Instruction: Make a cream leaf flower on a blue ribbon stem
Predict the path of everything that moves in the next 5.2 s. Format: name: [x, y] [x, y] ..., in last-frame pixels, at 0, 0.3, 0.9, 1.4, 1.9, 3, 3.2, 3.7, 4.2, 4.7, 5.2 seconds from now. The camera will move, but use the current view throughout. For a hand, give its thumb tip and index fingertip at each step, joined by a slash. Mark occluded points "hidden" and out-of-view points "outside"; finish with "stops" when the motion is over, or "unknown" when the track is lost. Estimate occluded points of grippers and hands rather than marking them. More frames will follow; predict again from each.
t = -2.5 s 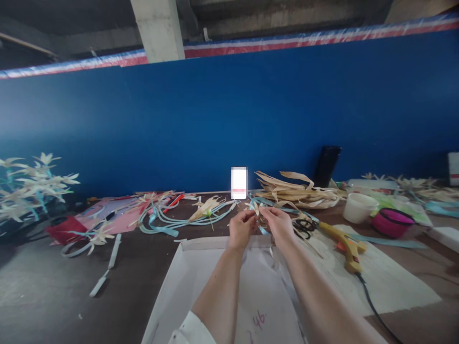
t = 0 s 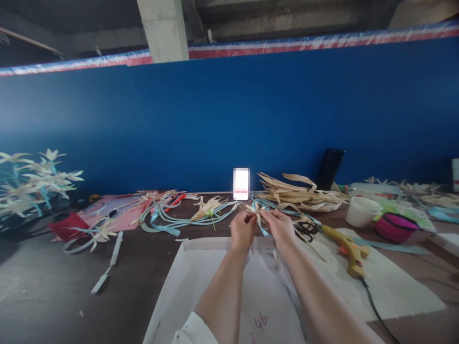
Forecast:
small cream leaf petal: hidden hidden hidden hidden hidden hidden hidden hidden [277, 265] [280, 255] [272, 217]
right hand: [261, 209]/[262, 217] [261, 209]/[262, 217] [260, 210]/[260, 217] [264, 206]/[260, 210] [263, 207]/[259, 211] [251, 215]/[255, 224] [252, 214]/[255, 223] [274, 200]/[275, 202] [285, 263]/[287, 261] [291, 258]/[288, 259] [271, 225]/[274, 225]

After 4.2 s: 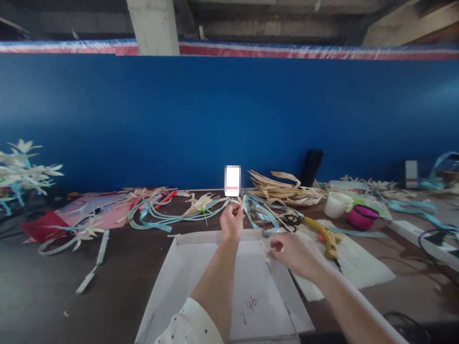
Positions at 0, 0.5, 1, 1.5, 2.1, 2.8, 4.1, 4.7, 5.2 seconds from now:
cream leaf flower: [239, 203] [240, 203] [242, 203] [241, 202] [243, 202] [246, 204] [254, 205] stops
small cream leaf petal: [266, 253] [269, 244] [262, 209] [254, 203] [249, 208] [250, 210] [256, 210] stops
left hand: [240, 208]/[240, 207] [241, 208]/[242, 207] [242, 208]/[243, 208] [242, 207]/[242, 207] [242, 206]/[241, 206] [245, 208]/[246, 208] [250, 211]/[251, 209] stops
right hand: [273, 250]/[275, 248] [278, 246]/[275, 247] [261, 217]/[264, 217] [251, 208]/[252, 210] [249, 216]/[246, 215] [251, 213]/[251, 215] [258, 206]/[257, 207] stops

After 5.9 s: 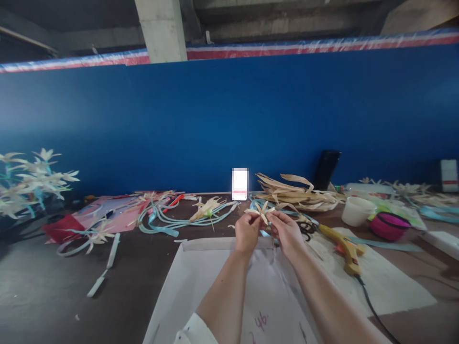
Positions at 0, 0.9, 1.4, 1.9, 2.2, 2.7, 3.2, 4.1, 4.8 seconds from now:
cream leaf flower: [262, 211] [258, 212] [259, 212] [249, 208] [248, 208] [246, 208] [244, 207] [243, 202] [242, 202]
yellow hot glue gun: [344, 246] [344, 246] [334, 226] [323, 206] [283, 211] [280, 196] [273, 208] [268, 213] [265, 213]
left hand: [262, 217]/[263, 217] [260, 218]/[261, 219] [260, 217]/[260, 218] [253, 212]/[252, 214] [251, 211]/[251, 213] [248, 211]/[248, 213] [246, 212]/[247, 212] [244, 205]/[244, 205] [243, 206]/[243, 206]
right hand: [267, 214]/[268, 217] [334, 237]/[342, 245] unknown

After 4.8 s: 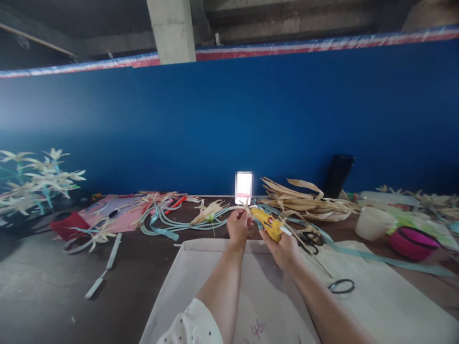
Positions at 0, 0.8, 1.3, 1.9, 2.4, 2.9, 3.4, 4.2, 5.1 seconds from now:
yellow hot glue gun: [269, 223] [269, 223] [269, 223] [270, 224] [270, 223] [270, 222] [271, 223] [271, 222] [318, 208]

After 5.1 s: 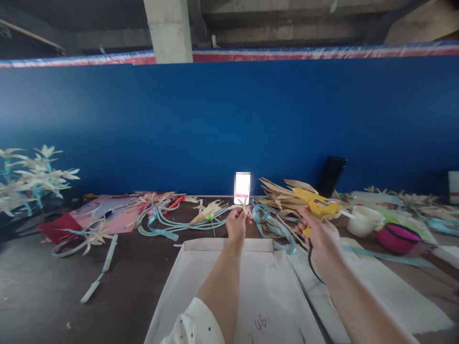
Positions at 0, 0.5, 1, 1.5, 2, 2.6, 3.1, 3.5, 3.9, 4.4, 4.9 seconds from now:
yellow hot glue gun: [316, 205] [359, 262] [359, 267] stops
right hand: [302, 207]/[303, 212] [356, 244]/[359, 261] [372, 261]/[382, 261] [255, 209]/[253, 210] [255, 209]/[254, 210] [254, 210]/[254, 211] [260, 207]/[262, 204] [262, 206]/[265, 204] [265, 207]/[268, 208] [265, 205]/[266, 206] [262, 204]/[265, 199]

